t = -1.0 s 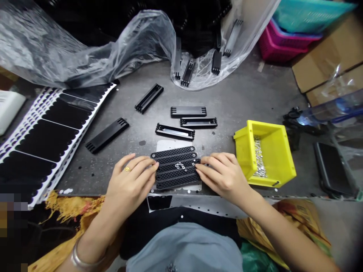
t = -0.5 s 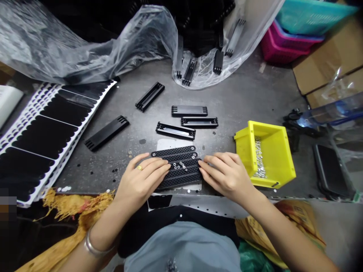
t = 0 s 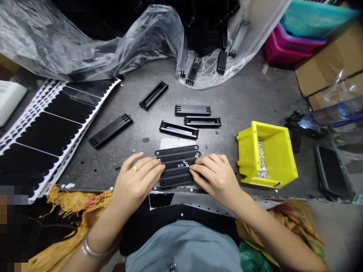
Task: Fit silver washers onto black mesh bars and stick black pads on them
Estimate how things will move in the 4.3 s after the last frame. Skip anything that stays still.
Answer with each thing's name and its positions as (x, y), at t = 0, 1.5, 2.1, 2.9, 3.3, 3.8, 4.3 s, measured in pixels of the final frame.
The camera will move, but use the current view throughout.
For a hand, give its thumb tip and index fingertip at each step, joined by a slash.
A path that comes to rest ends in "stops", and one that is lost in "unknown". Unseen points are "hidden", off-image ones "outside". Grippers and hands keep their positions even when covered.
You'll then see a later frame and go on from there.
white backing sheet, nearly empty: (201, 202) (201, 202) (201, 202) (201, 202) (201, 202) (201, 202) (234, 211)
left hand: (162, 171)/(167, 168) (163, 184)/(167, 171) (167, 186)/(166, 171) (173, 176)/(178, 171) (164, 186)/(168, 185) (163, 189)/(167, 187) (170, 205)/(165, 210)
right hand: (195, 170)/(194, 168) (209, 182)/(205, 178) (186, 171)/(183, 168) (195, 164)/(187, 158) (186, 175)/(178, 168) (263, 156)/(259, 149) (198, 213)/(188, 206)

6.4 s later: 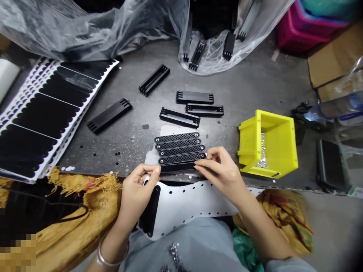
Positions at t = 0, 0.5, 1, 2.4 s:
white backing sheet, nearly empty: (190, 202) (223, 213) (177, 196) (269, 215)
black adhesive pad: hidden (164, 190) (203, 221) (178, 159)
left hand: (159, 170)/(158, 171) (159, 181)/(155, 170) (144, 180)/(141, 174) (159, 161)/(157, 167)
right hand: (198, 170)/(193, 166) (168, 193)/(166, 183) (202, 212)/(204, 197) (198, 158)/(193, 156)

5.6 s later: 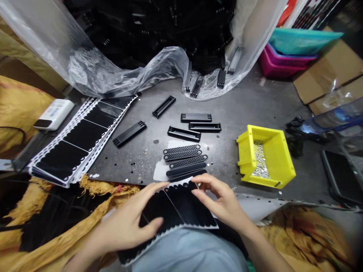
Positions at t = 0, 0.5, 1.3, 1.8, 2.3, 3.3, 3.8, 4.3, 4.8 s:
sheet full of black pads: (170, 215) (179, 210) (171, 203) (171, 203) (171, 203) (158, 203) (176, 206) stops
black adhesive pad: hidden (197, 189) (179, 168) (185, 164) stops
black adhesive pad: hidden hidden hidden hidden hidden (211, 181) (185, 153) (176, 158) (180, 156)
left hand: (164, 214)/(169, 185) (180, 191)/(187, 192) (168, 164)/(170, 167) (168, 164)/(168, 168) (192, 181)/(175, 146) (196, 175)/(198, 187) (172, 164)/(174, 162) (162, 158)/(164, 162) (163, 158)/(163, 163)
right hand: (194, 196)/(190, 184) (204, 187)/(197, 180) (177, 169)/(173, 168) (201, 157)/(195, 156) (209, 154)/(206, 139) (214, 195)/(206, 186) (191, 159)/(181, 148) (173, 160)/(168, 161) (195, 153)/(192, 153)

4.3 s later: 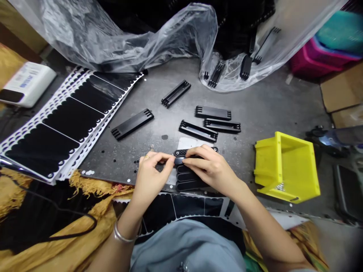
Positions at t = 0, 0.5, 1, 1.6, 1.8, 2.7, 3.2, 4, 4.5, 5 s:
white backing sheet, nearly empty: (277, 228) (277, 228) (277, 228) (277, 228) (277, 228) (277, 228) (277, 228) (277, 228) (277, 228) (235, 210)
sheet full of black pads: (176, 208) (176, 208) (177, 205) (181, 203) (182, 205) (182, 205) (182, 205) (182, 211) (189, 217) (145, 208)
black adhesive pad: hidden hidden hidden (247, 219) (247, 171) (192, 151) (196, 150) hidden hidden hidden
left hand: (172, 159)/(174, 163) (173, 159)/(172, 164) (216, 200)/(220, 191) (210, 192)/(214, 193) (204, 185)/(207, 179) (174, 151)/(175, 154) (178, 152)/(175, 147) (160, 201)/(162, 194) (190, 207)/(190, 206) (228, 214)/(214, 199)
right hand: (188, 164)/(180, 164) (214, 157)/(210, 157) (240, 206)/(235, 201) (264, 247)/(261, 228) (242, 174)/(240, 163) (207, 150)/(201, 149) (225, 144)/(221, 137) (192, 194)/(198, 146) (223, 204)/(220, 190) (272, 216)/(293, 208)

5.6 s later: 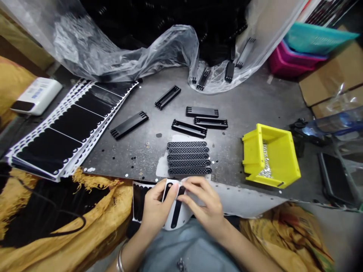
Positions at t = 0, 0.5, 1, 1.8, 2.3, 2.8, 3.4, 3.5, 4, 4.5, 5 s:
white backing sheet, nearly empty: (230, 201) (185, 211) (184, 210) (195, 220) (237, 213) hidden hidden hidden hidden hidden hidden
sheet full of black pads: (140, 201) (140, 201) (140, 201) (140, 201) (140, 201) (140, 201) (140, 201) (140, 201) (140, 201) (140, 201) (192, 201)
black adhesive pad: (178, 206) (181, 175) (185, 176) (186, 172) stops
black adhesive pad: (167, 193) hidden hidden (188, 203) (237, 244) (223, 189) (181, 163) (180, 163) (183, 163) (192, 162) (192, 162)
left hand: (175, 185)/(177, 188) (165, 181)/(165, 179) (169, 173)/(167, 178) (196, 208)/(191, 182) (223, 259)/(215, 270) (206, 242)/(203, 188) (161, 167)/(166, 165) (164, 166)/(168, 166) (168, 164)/(167, 170) (164, 168)/(164, 171) (164, 204)/(161, 196)
right hand: (184, 201)/(180, 191) (185, 177)/(175, 166) (182, 176)/(176, 174) (204, 204)/(203, 211) (245, 212)/(249, 210) unknown

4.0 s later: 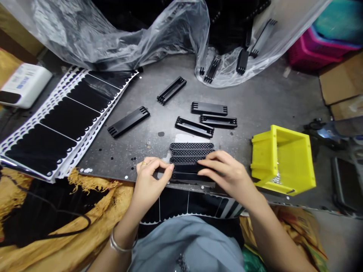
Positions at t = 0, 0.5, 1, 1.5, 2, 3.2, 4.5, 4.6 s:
sheet full of black pads: (184, 206) (184, 206) (193, 202) (172, 196) stops
black adhesive pad: hidden hidden (249, 212) (251, 202) (284, 173) (189, 159) (180, 159) (180, 159)
black adhesive pad: hidden hidden (238, 211) (238, 211) (238, 211) hidden (185, 152) (182, 152)
left hand: (170, 166)/(169, 172) (166, 171)/(166, 175) (166, 207)/(162, 198) (237, 191)/(240, 190) (222, 178)/(223, 166) (169, 156)/(167, 162) (164, 151)/(168, 152) (167, 150)/(171, 152)
right hand: (200, 172)/(195, 164) (228, 172)/(222, 168) (248, 211)/(244, 194) (246, 191)/(244, 189) (276, 174)/(284, 168) (207, 161)/(201, 161) (183, 156)/(177, 156) (181, 157)/(176, 156)

